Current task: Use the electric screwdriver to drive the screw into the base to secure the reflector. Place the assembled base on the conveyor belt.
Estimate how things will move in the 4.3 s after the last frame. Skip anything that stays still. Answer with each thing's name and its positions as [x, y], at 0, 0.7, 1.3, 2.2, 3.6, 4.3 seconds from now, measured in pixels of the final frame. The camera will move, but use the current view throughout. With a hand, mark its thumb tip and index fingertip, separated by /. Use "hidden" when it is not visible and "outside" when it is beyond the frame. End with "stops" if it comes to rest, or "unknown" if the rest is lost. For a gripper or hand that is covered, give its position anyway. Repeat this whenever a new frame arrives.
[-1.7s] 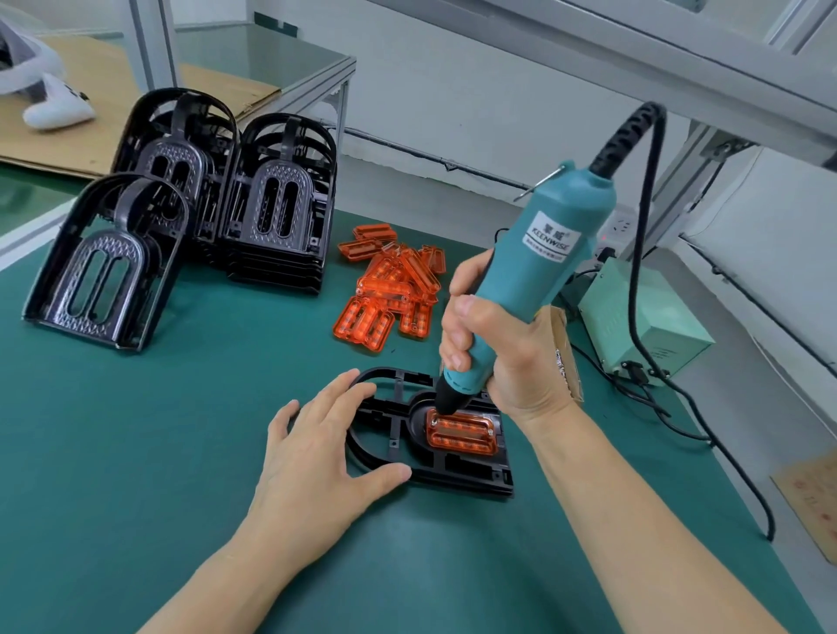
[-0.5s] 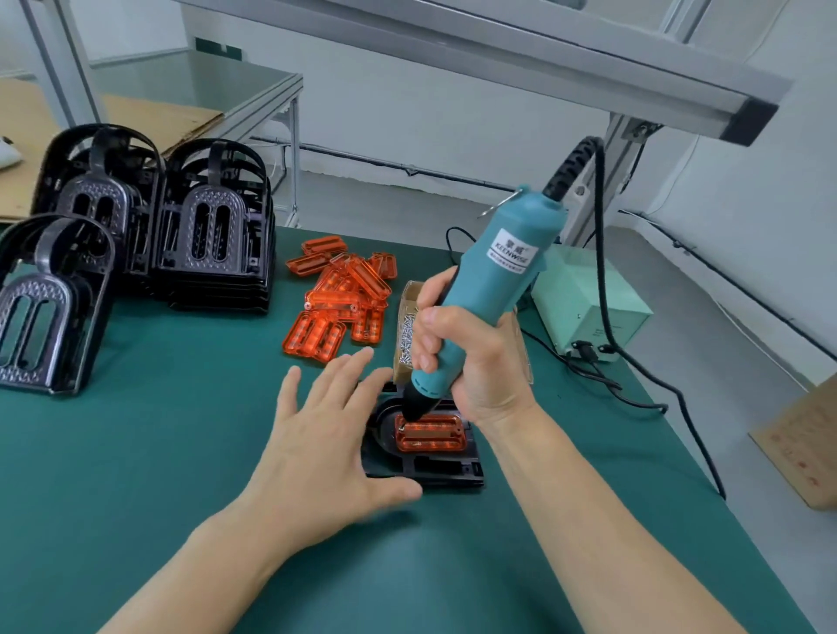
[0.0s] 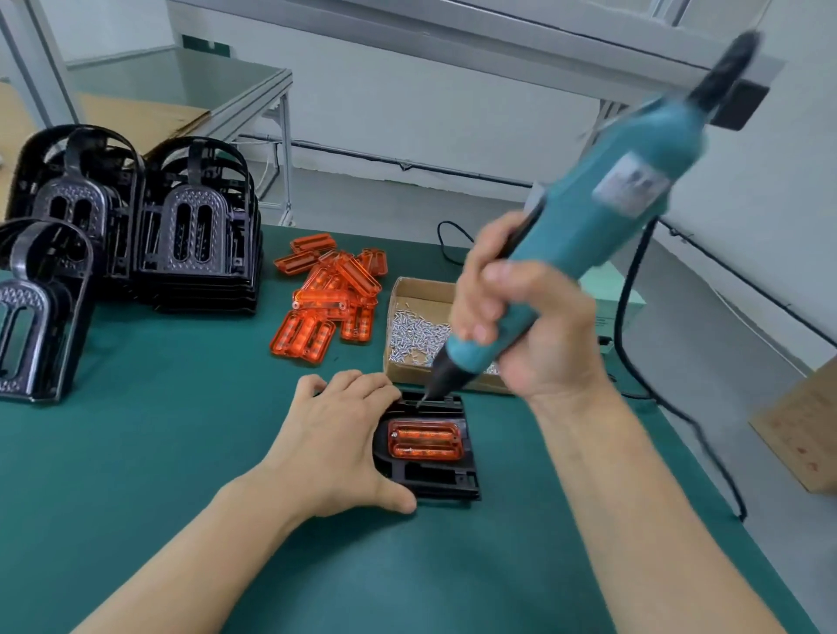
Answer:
teal electric screwdriver: [575, 233] [597, 325] [574, 320] [605, 380] [525, 442] [524, 430]
black base with orange reflector: [405, 444] [401, 453] [392, 450] [376, 436] [365, 361] [356, 341]
left hand: [424, 505]/[411, 382] [461, 499]/[459, 398] [473, 502]/[451, 441] [408, 480]/[448, 414] [323, 378]/[348, 382] [261, 395]/[293, 328]
right hand: [475, 278]/[475, 261] [516, 336]/[540, 334] [499, 331]/[518, 334] [552, 363]/[575, 370] [470, 439]/[500, 398] [390, 331]/[390, 324]

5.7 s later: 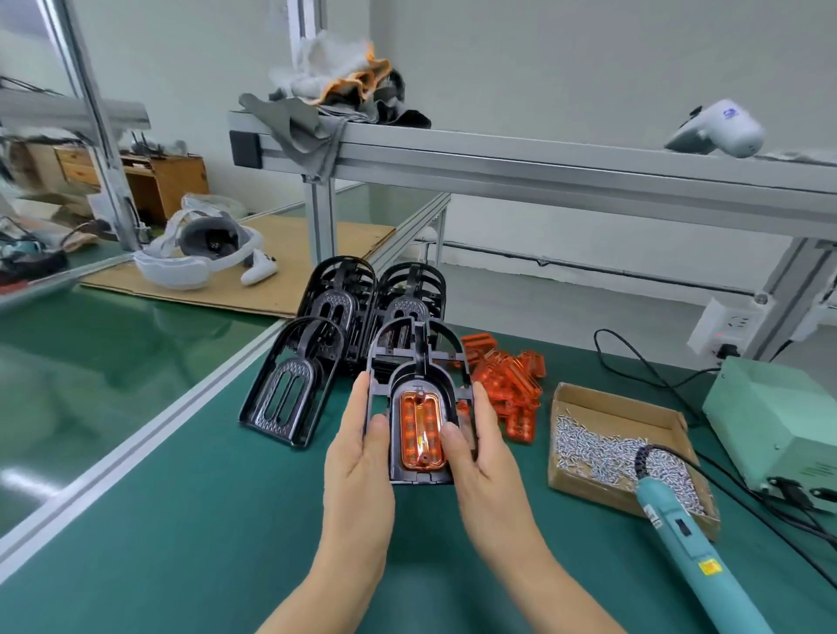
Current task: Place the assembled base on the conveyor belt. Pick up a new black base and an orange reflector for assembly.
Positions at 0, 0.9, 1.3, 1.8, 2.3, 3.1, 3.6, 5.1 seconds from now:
black base with orange reflector: [418, 405] [118, 414] [51, 435] outside [4, 433] [21, 448] [21, 448] hidden
black plastic base: [293, 382] [293, 382] [293, 382] [293, 382] [293, 382] [293, 382] [293, 382] [505, 482]
left hand: [375, 413]/[367, 365] [53, 439]/[33, 397] outside outside [29, 434]/outside [157, 372]/[112, 347] [272, 364]/[254, 345] [475, 475]/[467, 422]
right hand: [446, 419]/[479, 375] [154, 411]/[187, 365] [87, 431]/[114, 398] [63, 449]/[55, 419] [62, 428]/[62, 403] [181, 414]/[203, 365] [310, 397]/[339, 354] [531, 501]/[531, 450]

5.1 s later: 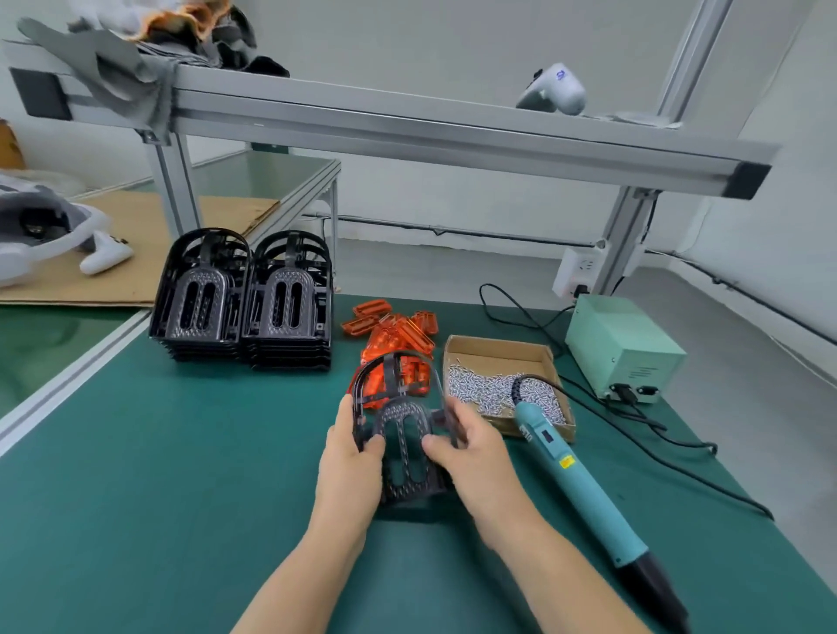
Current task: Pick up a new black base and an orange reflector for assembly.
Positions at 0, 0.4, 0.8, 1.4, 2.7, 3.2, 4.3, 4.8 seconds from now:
black plastic base: [403, 431] [380, 467] [394, 476] [408, 485] [425, 494] stops
orange reflector: [384, 394] [384, 394] [384, 394] [381, 394] [454, 423] [445, 438] [441, 472] [434, 481]
left hand: [374, 432]/[362, 384] [341, 401]/[338, 406] [375, 446]/[357, 412] [380, 446]/[377, 410] [420, 423]/[423, 395] [459, 434]/[480, 416] [416, 464]/[431, 467] [424, 478]/[434, 454]
right hand: [426, 443]/[423, 398] [430, 513]/[374, 475] [406, 452]/[402, 442] [370, 405]/[381, 382] [493, 420]/[473, 421] [456, 415]/[456, 412] [472, 473]/[471, 484] [465, 493]/[450, 488]

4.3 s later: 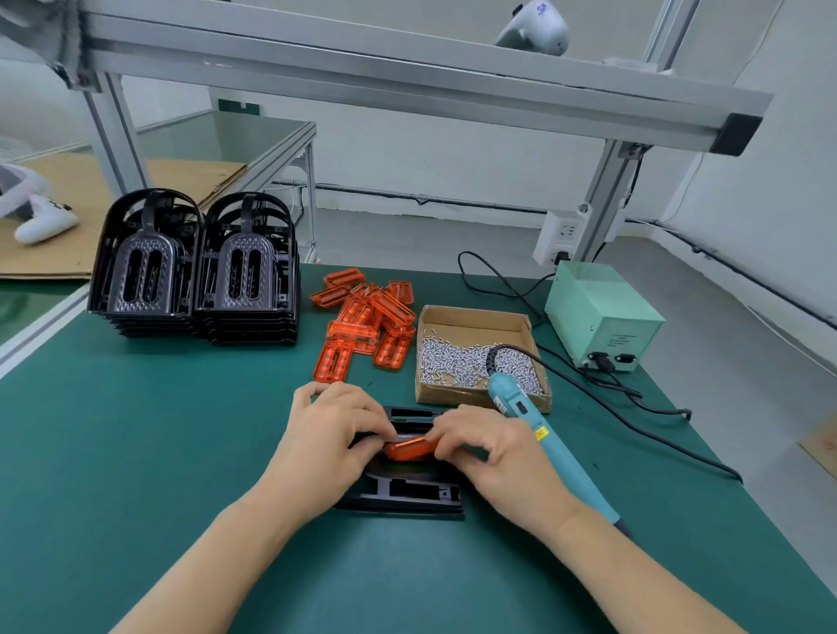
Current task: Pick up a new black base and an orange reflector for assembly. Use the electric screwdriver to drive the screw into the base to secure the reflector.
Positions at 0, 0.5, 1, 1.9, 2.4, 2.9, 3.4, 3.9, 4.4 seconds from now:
teal electric screwdriver: [570, 471] [570, 471] [570, 471] [649, 373] [668, 357] [687, 342] [684, 337] [700, 341] [730, 325]
orange reflector: [412, 447] [405, 457] [413, 453] [447, 458] stops
small silver screw: hidden hidden hidden hidden hidden hidden hidden [463, 358] [479, 390]
left hand: [384, 440]/[399, 442] [393, 454]/[403, 429] [428, 492]/[426, 435] [473, 496]/[471, 459] [437, 386]/[443, 380] [470, 367]/[475, 368] [465, 359]/[468, 370] [457, 364]/[460, 350] [471, 404]/[475, 390]
right hand: [443, 448]/[441, 459] [435, 468]/[420, 464] [490, 419]/[482, 390] [615, 335]/[609, 343] [648, 309]/[655, 305] [646, 308]/[672, 302] [620, 313]/[653, 307] [648, 307]/[682, 307] [716, 269]/[725, 287]

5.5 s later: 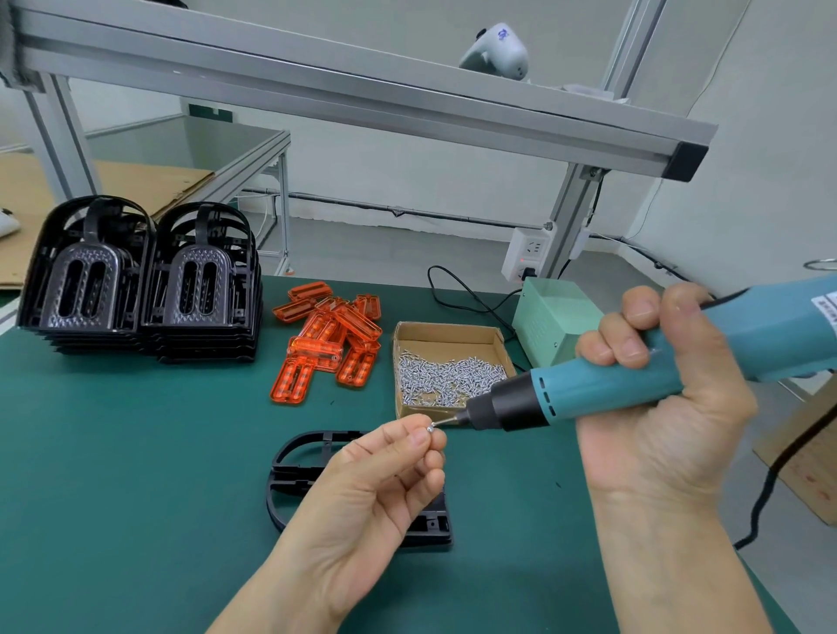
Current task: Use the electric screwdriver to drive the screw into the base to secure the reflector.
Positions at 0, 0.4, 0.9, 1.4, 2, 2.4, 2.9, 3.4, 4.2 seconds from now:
teal electric screwdriver: [680, 356] [685, 355] [688, 366] [647, 376] [643, 365] [604, 350] [538, 352] [484, 339] [472, 350]
small silver screw: [430, 426] [433, 429] [437, 439] [426, 441] [437, 444] [434, 452] [430, 475] [426, 477] [424, 480]
left hand: [435, 443]/[442, 429] [437, 444]/[444, 430] [439, 453]/[448, 442] [429, 456]/[435, 439] [444, 461]/[440, 446] [413, 491]/[405, 444] [412, 598]/[426, 544] [412, 592]/[424, 546] [411, 564]/[422, 536]
right hand: [662, 297]/[682, 319] [656, 301]/[679, 319] [638, 329]/[653, 337] [625, 330]/[639, 331] [620, 335]/[606, 310] [560, 319]/[573, 328] [479, 343]/[492, 348] [421, 353]/[438, 362] [411, 378]/[421, 380]

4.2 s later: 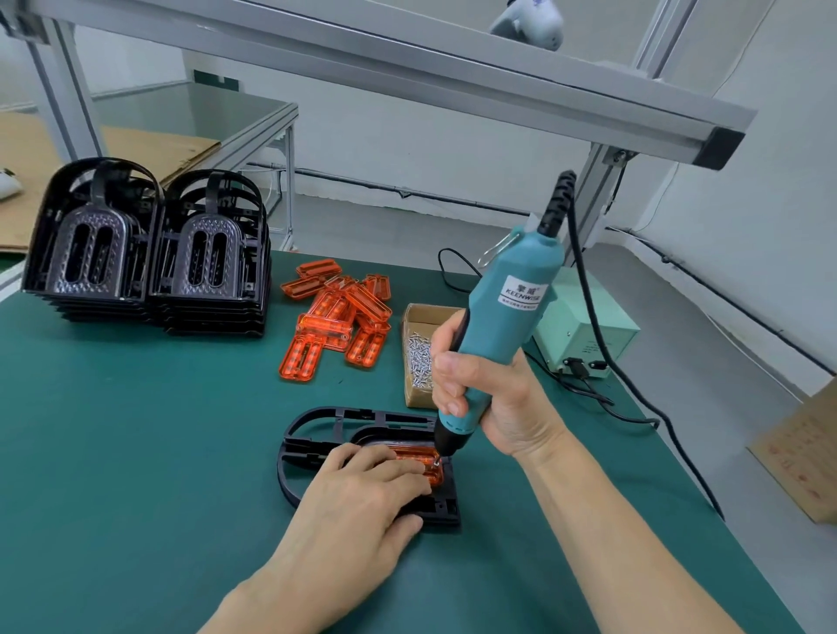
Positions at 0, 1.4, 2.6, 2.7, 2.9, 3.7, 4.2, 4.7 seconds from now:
teal electric screwdriver: [496, 333] [657, 349] [675, 357] [670, 353] [653, 344] [621, 332] [599, 335] [524, 358]
small silver screw: hidden hidden [429, 362] [411, 378] [395, 404] [382, 426] [385, 439] [372, 457]
left hand: [421, 545]/[431, 518] [457, 372]/[458, 371] [431, 375]/[434, 364] [411, 388]/[416, 378] [389, 420]/[400, 399] [384, 451]/[393, 433] [378, 449]/[389, 451] [360, 449]/[363, 460]
right hand: [431, 359]/[441, 362] [589, 321]/[612, 325] [607, 326]/[629, 331] [605, 321]/[627, 327] [608, 302]/[627, 315] [569, 291]/[588, 308] [533, 307]/[549, 321] [447, 341]/[464, 345]

